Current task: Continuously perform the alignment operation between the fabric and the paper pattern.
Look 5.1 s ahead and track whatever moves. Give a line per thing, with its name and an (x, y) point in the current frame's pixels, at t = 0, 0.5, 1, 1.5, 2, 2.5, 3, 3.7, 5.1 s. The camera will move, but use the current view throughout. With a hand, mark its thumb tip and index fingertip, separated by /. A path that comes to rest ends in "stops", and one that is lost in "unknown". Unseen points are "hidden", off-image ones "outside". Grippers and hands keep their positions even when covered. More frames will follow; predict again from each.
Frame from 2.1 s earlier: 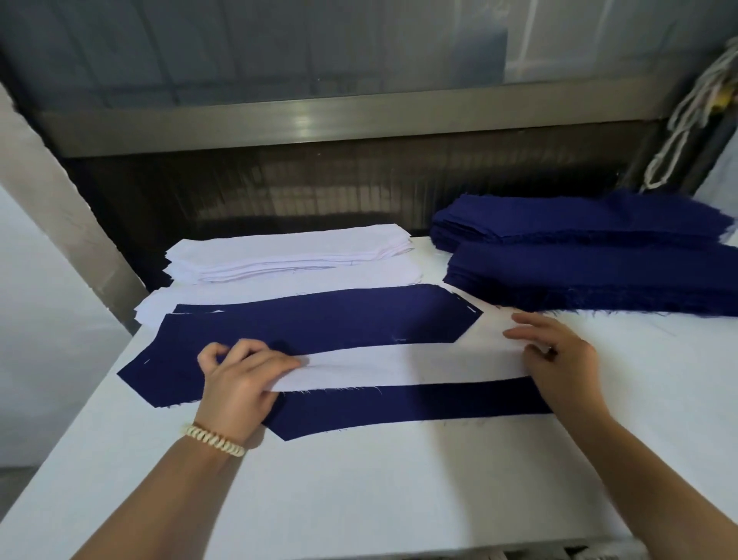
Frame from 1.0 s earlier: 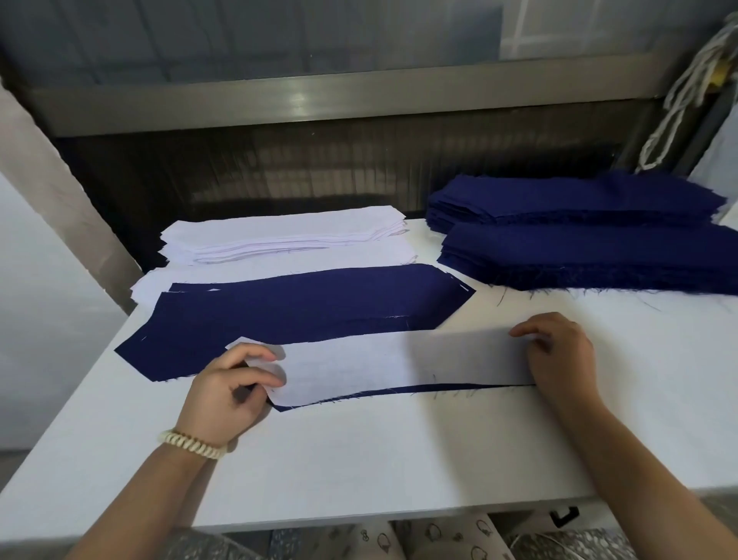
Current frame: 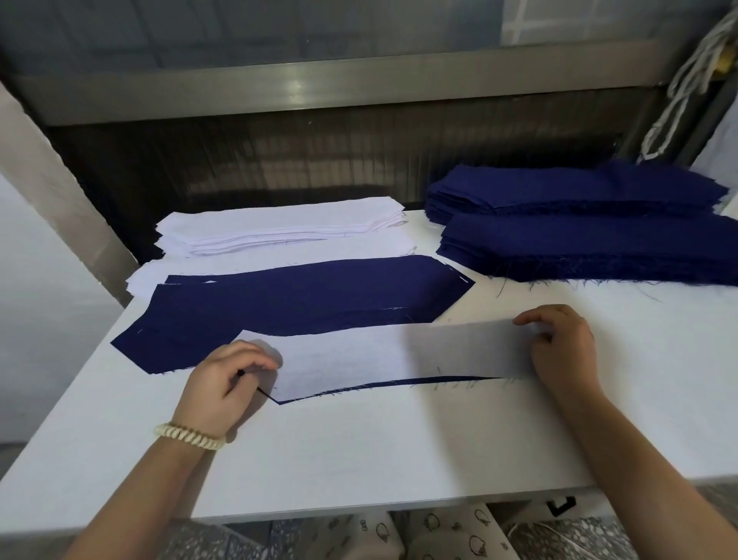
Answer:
white pattern piece: (279, 254) (279, 254) (279, 254) (279, 254) (283, 250) (291, 240) (338, 276) (392, 340) (396, 350)
left hand: (254, 368)/(281, 365) (257, 367)/(271, 349) (248, 314)/(256, 309) (246, 273)/(239, 271) (239, 274)/(236, 281) (235, 279)/(220, 234) (240, 301)/(262, 278) (249, 363)/(267, 343) (275, 375)/(280, 365)
right hand: (553, 341)/(517, 324) (546, 341)/(515, 321) (422, 294)/(412, 267) (372, 263)/(381, 243) (372, 263)/(373, 228) (391, 235)/(382, 197) (447, 260)/(438, 246) (533, 320)/(519, 316) (545, 342)/(521, 338)

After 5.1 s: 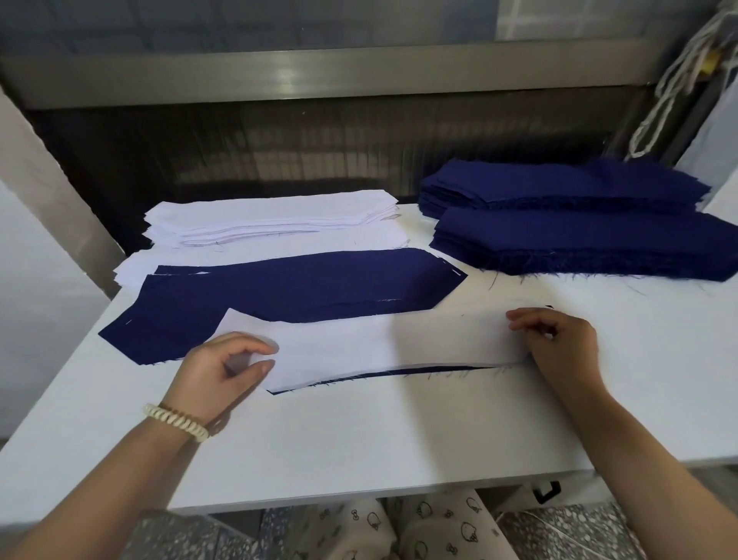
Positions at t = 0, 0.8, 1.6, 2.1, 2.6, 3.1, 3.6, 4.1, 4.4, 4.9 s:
white pattern piece: (390, 341) (393, 343) (393, 344) (393, 343) (400, 358) stops
left hand: (268, 365)/(274, 355) (271, 370)/(279, 357) (273, 370)/(281, 351) (274, 364)/(279, 358) (292, 306)/(301, 305) (372, 262)/(385, 264) (436, 242)/(448, 240) (446, 244)/(449, 207) (460, 229)/(479, 196) (486, 198)/(484, 201)
right hand: (535, 333)/(512, 329) (544, 338)/(520, 322) (540, 332)/(517, 321) (534, 329)/(516, 322) (487, 264)/(489, 236) (477, 239)/(481, 226) (483, 224)/(490, 229) (488, 215)/(491, 219) (487, 216)/(486, 216) (504, 241)/(505, 215)

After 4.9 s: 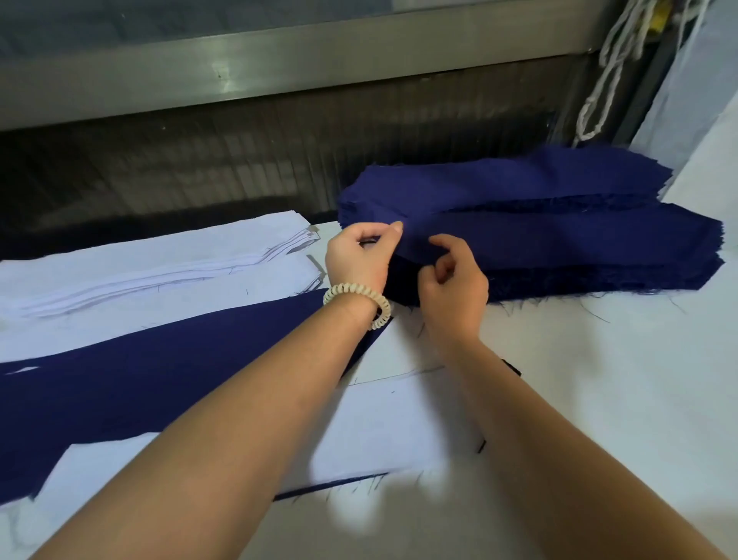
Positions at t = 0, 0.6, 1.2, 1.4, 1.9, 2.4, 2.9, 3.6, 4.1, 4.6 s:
navy fabric piece: (536, 238) (427, 268) (258, 388) (263, 436) (275, 464) (278, 460) (267, 467) (249, 479) (177, 423) (97, 381)
left hand: (399, 222)/(395, 228) (278, 290)/(271, 272) (103, 418)/(85, 383) (94, 452)/(96, 435) (94, 486)/(85, 474) (97, 491)/(81, 455) (97, 494)/(99, 447) (90, 506)/(86, 472) (19, 440)/(13, 392) outside
right hand: (431, 271)/(428, 239) (449, 253)/(474, 232) (446, 310)/(435, 298) (476, 352)/(462, 343) (478, 387)/(461, 374) (482, 397)/(465, 384) (471, 392)/(460, 358) (480, 396)/(447, 386) (422, 355)/(395, 353) (327, 324)/(301, 325)

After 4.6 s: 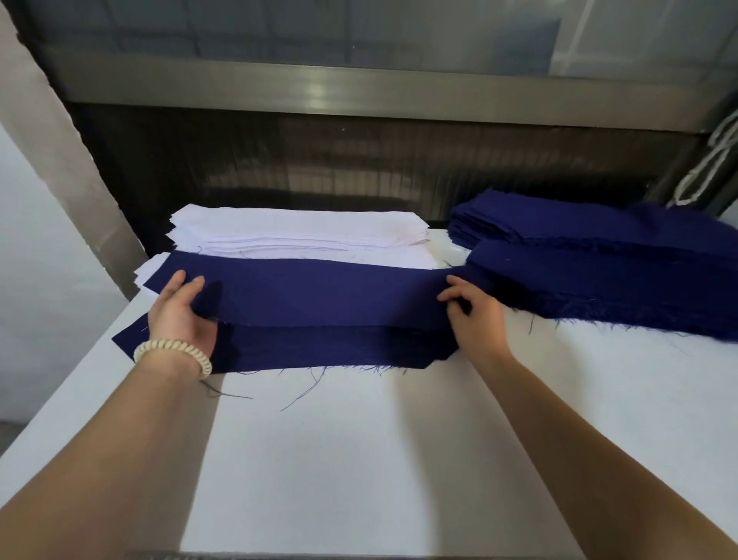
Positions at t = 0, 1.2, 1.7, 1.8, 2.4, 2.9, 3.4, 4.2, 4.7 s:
navy fabric piece: (617, 274) (617, 274) (639, 278) (640, 277) (637, 277) (595, 274) (444, 342) (390, 394) (389, 412)
left hand: (207, 279)/(191, 268) (409, 263)/(401, 237) (465, 276)/(472, 253) (467, 272)/(473, 246) (490, 267)/(507, 249) (441, 244)/(445, 250) (323, 301)/(333, 280) (249, 381)/(275, 357) (265, 373)/(271, 364)
right hand: (454, 303)/(436, 298) (499, 275)/(495, 257) (503, 255)/(508, 260) (500, 251)/(512, 257) (505, 247)/(506, 246) (540, 281)/(530, 256) (444, 347)/(415, 314) (399, 391)/(372, 372) (404, 363)/(384, 355)

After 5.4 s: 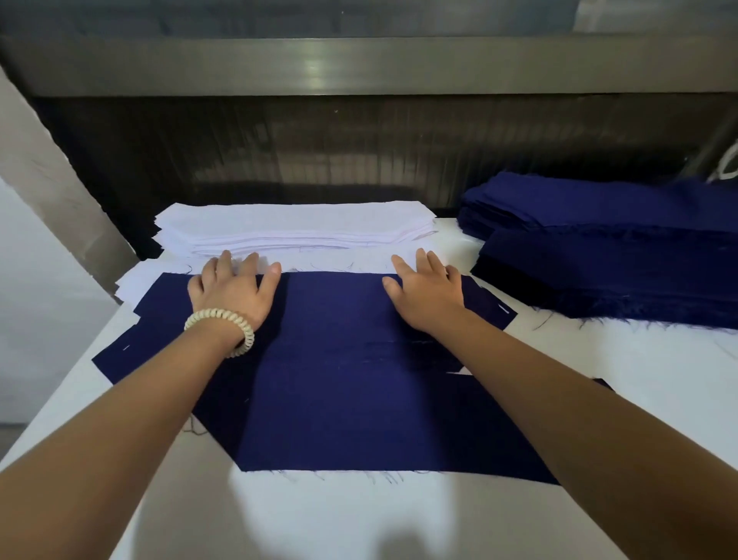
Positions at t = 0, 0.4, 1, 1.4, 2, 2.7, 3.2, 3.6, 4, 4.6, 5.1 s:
white pattern piece: (294, 261) (294, 261) (317, 240) (356, 252) (397, 380) (403, 409) (403, 417) (403, 420) (401, 420) (396, 419) (393, 417)
left hand: (273, 265)/(259, 260) (273, 268)/(261, 281) (274, 279)/(242, 217) (254, 280)/(271, 232) (262, 383)/(312, 357) (250, 441)/(264, 435) (248, 451)/(256, 445) (248, 446)/(256, 441) (251, 447)/(257, 418) (230, 435)/(240, 419) (215, 435)/(242, 415)
right hand: (387, 276)/(394, 253) (383, 280)/(396, 253) (429, 224)/(432, 204) (473, 251)/(478, 224) (557, 371)/(539, 367) (575, 412)/(560, 397) (575, 417)/(561, 410) (581, 418)/(570, 416) (585, 418)/(568, 424) (590, 426)/(566, 424) (574, 422)/(559, 415)

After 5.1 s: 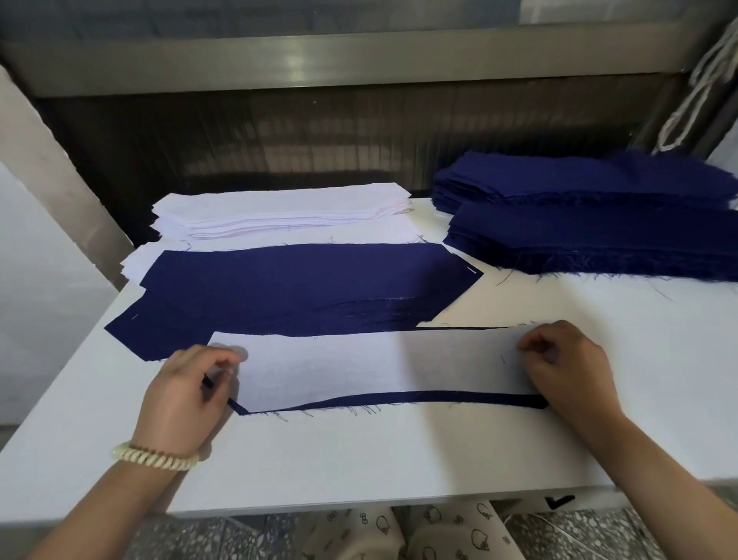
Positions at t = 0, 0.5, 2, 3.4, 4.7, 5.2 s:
white pattern piece: (281, 237) (281, 237) (301, 217) (376, 339) (381, 365) (382, 365)
left hand: (220, 383)/(243, 363) (240, 360)/(236, 360) (244, 250)/(231, 216) (231, 355)/(262, 320) (212, 367)/(251, 361) (211, 362)/(246, 367)
right hand: (530, 355)/(516, 348) (527, 341)/(509, 339) (411, 206)/(397, 188) (528, 331)/(501, 318) (546, 335)/(513, 314) (531, 332)/(518, 317)

